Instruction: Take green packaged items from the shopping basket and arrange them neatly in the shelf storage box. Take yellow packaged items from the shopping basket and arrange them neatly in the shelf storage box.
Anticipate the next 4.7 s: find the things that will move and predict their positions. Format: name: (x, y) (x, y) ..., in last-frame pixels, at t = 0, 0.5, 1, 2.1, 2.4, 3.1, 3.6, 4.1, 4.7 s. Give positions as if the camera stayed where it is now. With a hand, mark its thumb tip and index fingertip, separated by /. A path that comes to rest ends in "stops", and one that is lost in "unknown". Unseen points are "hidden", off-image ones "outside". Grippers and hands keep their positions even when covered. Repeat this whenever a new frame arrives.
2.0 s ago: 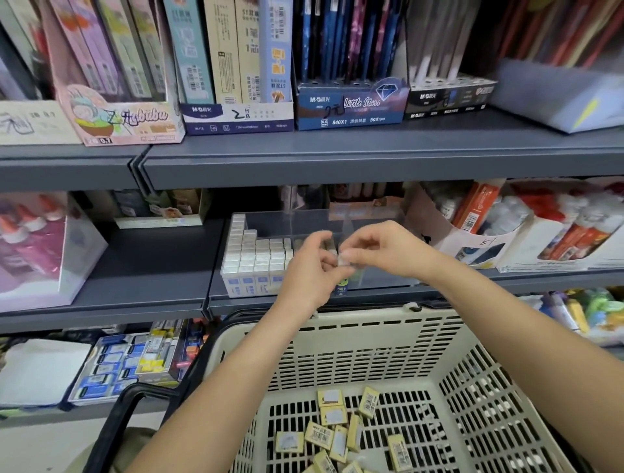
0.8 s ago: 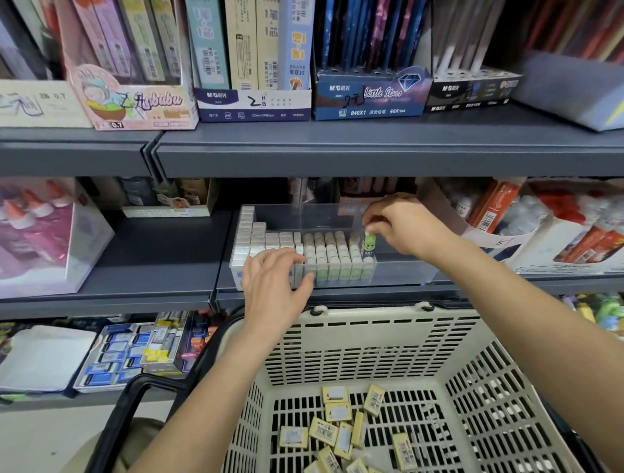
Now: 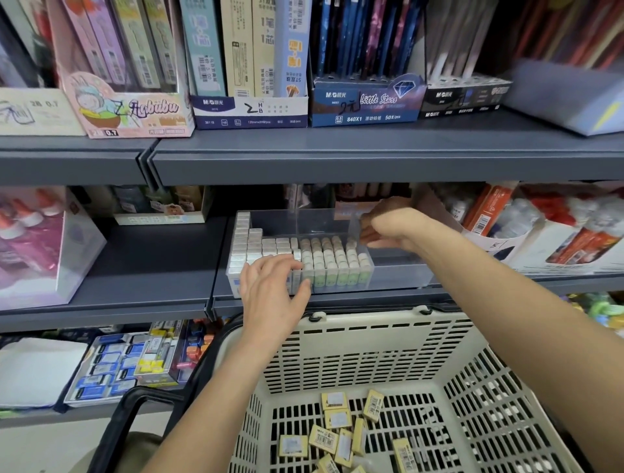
yellow packaged eraser: (405, 455) (405, 455) hidden (406, 459) (372, 443) (346, 423) (365, 304) (344, 290) (380, 260)
yellow packaged eraser: hidden hidden hidden outside outside (369, 469) (406, 294) (379, 274) (377, 277)
left hand: (305, 277)/(302, 264) (305, 277)/(303, 263) (307, 276)/(305, 262) (355, 421)/(349, 415) (371, 421)/(371, 434) (345, 400)/(358, 414) (369, 306)/(370, 295) (343, 292)/(349, 273) (367, 270)/(366, 258)
right hand: (364, 223)/(358, 228) (317, 216)/(327, 241) (318, 208)/(336, 228) outside/(393, 430) (365, 463)/(365, 422) outside/(363, 451) (401, 296)/(401, 286) (382, 258)/(372, 263) (385, 253)/(378, 244)

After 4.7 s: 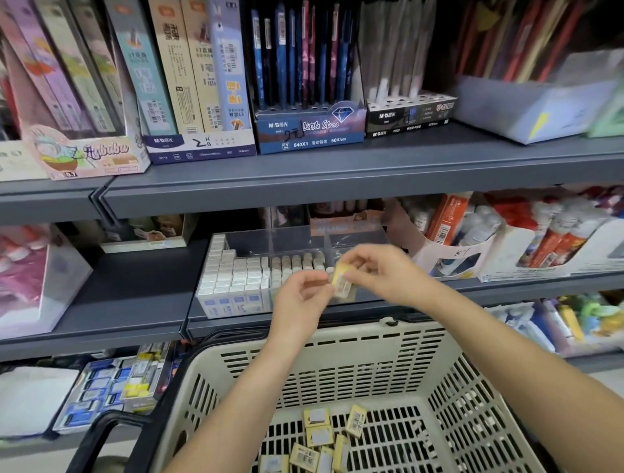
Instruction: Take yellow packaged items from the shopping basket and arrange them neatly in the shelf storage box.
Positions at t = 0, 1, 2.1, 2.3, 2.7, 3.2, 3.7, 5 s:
yellow packaged eraser: (356, 420) (356, 420) (364, 457) (357, 456) (357, 456) (357, 456) (353, 448) (351, 263)
yellow packaged eraser: (320, 436) (320, 436) (317, 448) (319, 453) (311, 431) (319, 445) (328, 441) (286, 299)
yellow packaged eraser: (340, 453) (340, 453) (340, 453) (340, 453) (340, 453) (340, 453) (340, 467) (318, 300)
left hand: (328, 285)/(326, 273) (314, 390)/(316, 382) (324, 466)/(312, 432) (320, 468)/(308, 444) (312, 442)/(308, 428) (324, 450)/(317, 442) (341, 457)/(339, 445) (304, 300)/(306, 291)
right hand: (345, 268)/(339, 259) (367, 294)/(357, 297) (367, 467)/(366, 450) (361, 465)/(349, 440) (356, 466)/(350, 449) (357, 459)/(345, 451) (355, 458)/(341, 444) (354, 256)/(352, 248)

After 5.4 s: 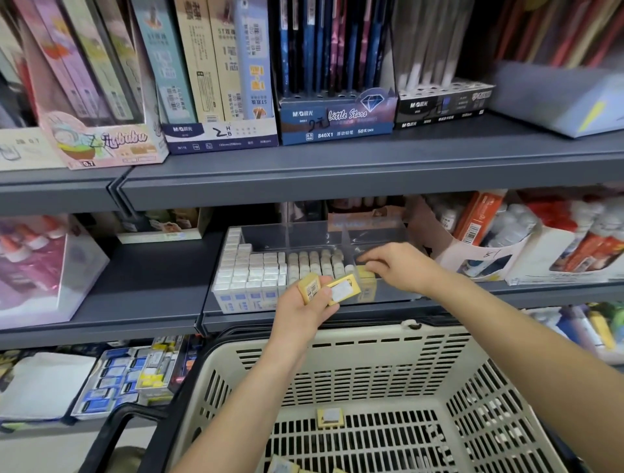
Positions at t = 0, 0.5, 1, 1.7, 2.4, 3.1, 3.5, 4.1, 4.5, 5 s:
yellow packaged eraser: (309, 287) (321, 290) (324, 292) (348, 290) (361, 253) stops
yellow packaged eraser: (343, 289) (360, 287) (372, 245) (367, 254) (363, 262) stops
yellow packaged eraser: (331, 417) (331, 417) (331, 417) (331, 417) (331, 417) (331, 417) (331, 417) (330, 427) (331, 436) (333, 429)
yellow packaged eraser: (283, 466) (283, 466) (283, 466) (283, 466) (283, 466) (283, 466) (283, 466) (293, 465) (294, 429) (299, 433)
left hand: (327, 287)/(332, 279) (338, 287)/(347, 281) (332, 292)/(334, 286) (356, 299)/(360, 282) (312, 293)/(305, 267) (332, 340)/(341, 329) (316, 431)/(315, 409) (299, 466)/(297, 451) (293, 413)/(303, 414) (312, 417)/(311, 414)
right hand: (364, 257)/(358, 257) (368, 286)/(360, 272) (379, 247)/(371, 237) (352, 285)/(348, 281) (367, 253)/(365, 250) (395, 280)/(379, 282) (358, 413)/(346, 409) (343, 437)/(334, 418) (337, 449)/(326, 414) (337, 411)/(328, 413)

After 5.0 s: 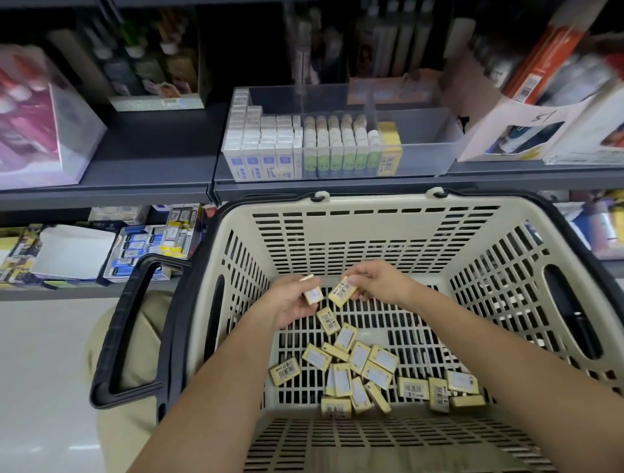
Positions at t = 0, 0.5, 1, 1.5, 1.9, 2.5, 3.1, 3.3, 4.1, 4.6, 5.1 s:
yellow packaged eraser: (342, 292) (331, 294) (310, 285) (322, 285) (319, 296) (336, 279) (353, 235) (363, 185) (351, 151) (372, 151) (380, 157)
yellow packaged eraser: (312, 291) (313, 295) (294, 287) (310, 291) (307, 301) (325, 286) (342, 234) (351, 177) (336, 141) (361, 140) (364, 143)
yellow packaged eraser: (329, 320) (329, 320) (327, 320) (331, 291) (327, 301) (345, 285) (367, 242) (379, 190) (362, 152) (386, 153) (431, 112)
yellow packaged eraser: (346, 337) (346, 337) (346, 337) (346, 337) (348, 340) (367, 284) (392, 238) (419, 155) (413, 146) (410, 158) (410, 158)
left hand: (323, 282)/(322, 281) (334, 289)/(335, 289) (313, 288)/(308, 282) (332, 288)/(329, 284) (330, 301)/(323, 294) (349, 283)/(345, 278) (366, 238)/(360, 224) (371, 191)/(364, 174) (356, 153)/(347, 137) (385, 151)/(373, 139) (380, 149)/(374, 139)
right hand: (347, 278)/(338, 280) (335, 276)/(333, 279) (326, 328)/(324, 305) (340, 281)/(338, 275) (351, 343)/(341, 326) (374, 283)/(367, 272) (399, 235)/(393, 225) (429, 154)/(428, 144) (414, 135)/(408, 131) (400, 121)/(395, 125) (439, 99)/(433, 95)

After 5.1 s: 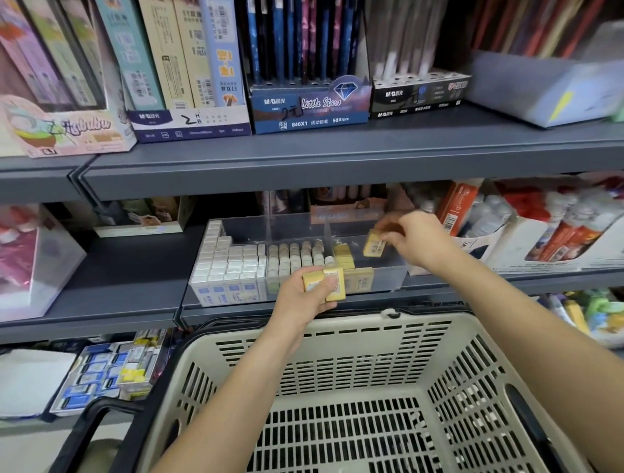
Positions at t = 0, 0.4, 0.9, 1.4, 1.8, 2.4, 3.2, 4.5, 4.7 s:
yellow packaged eraser: (334, 284) (332, 284) (338, 287) (371, 235) (362, 259) stops
yellow packaged eraser: (314, 281) (312, 281) (317, 284) (318, 289) (325, 285) (359, 241) (359, 251) stops
yellow packaged eraser: (374, 244) (363, 266) stops
yellow packaged eraser: hidden hidden hidden hidden hidden hidden hidden outside (331, 450)
left hand: (334, 276)/(329, 266) (333, 275)/(327, 267) (338, 285)/(335, 275) (326, 286)/(330, 278) (329, 288)/(337, 276) (309, 263)/(311, 255) (291, 282)/(292, 266) outside outside
right hand: (381, 230)/(377, 226) (364, 257)/(357, 259) (343, 258)/(339, 254) (376, 231)/(374, 223) (364, 252)/(355, 255) (366, 239)/(365, 234) (360, 250)/(355, 243) (325, 468)/(326, 471) (327, 454)/(330, 439)

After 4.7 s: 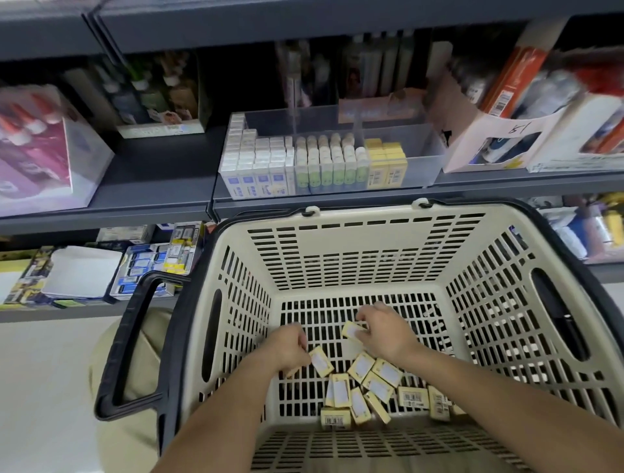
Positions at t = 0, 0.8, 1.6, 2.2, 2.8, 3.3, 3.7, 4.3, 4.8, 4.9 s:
yellow packaged eraser: (353, 330) (332, 329) (357, 329) (351, 308) (398, 206) (400, 125) (400, 132) (394, 133) stops
yellow packaged eraser: (292, 371) (301, 333) (314, 324) (311, 304) (336, 205) (333, 168) (329, 166) (330, 168) (350, 173) (351, 172)
yellow packaged eraser: (320, 362) (311, 332) (326, 315) (324, 306) (358, 214) (358, 174) (354, 173) (355, 174) (428, 131) (420, 155)
left hand: (308, 354)/(309, 344) (319, 320)/(319, 315) (330, 304)/(332, 309) (327, 299)/(327, 297) (359, 216)/(355, 196) (354, 177)/(349, 157) (349, 177)/(346, 158) (352, 175)/(348, 158) (353, 171)/(361, 155) (352, 171)/(360, 155)
right hand: (350, 332)/(352, 322) (333, 317)/(336, 328) (349, 303)/(349, 305) (353, 305)/(356, 311) (407, 204)/(400, 193) (410, 124)/(399, 120) (407, 130)/(404, 124) (382, 130)/(378, 147) (431, 130)/(427, 125) (422, 140)/(417, 138)

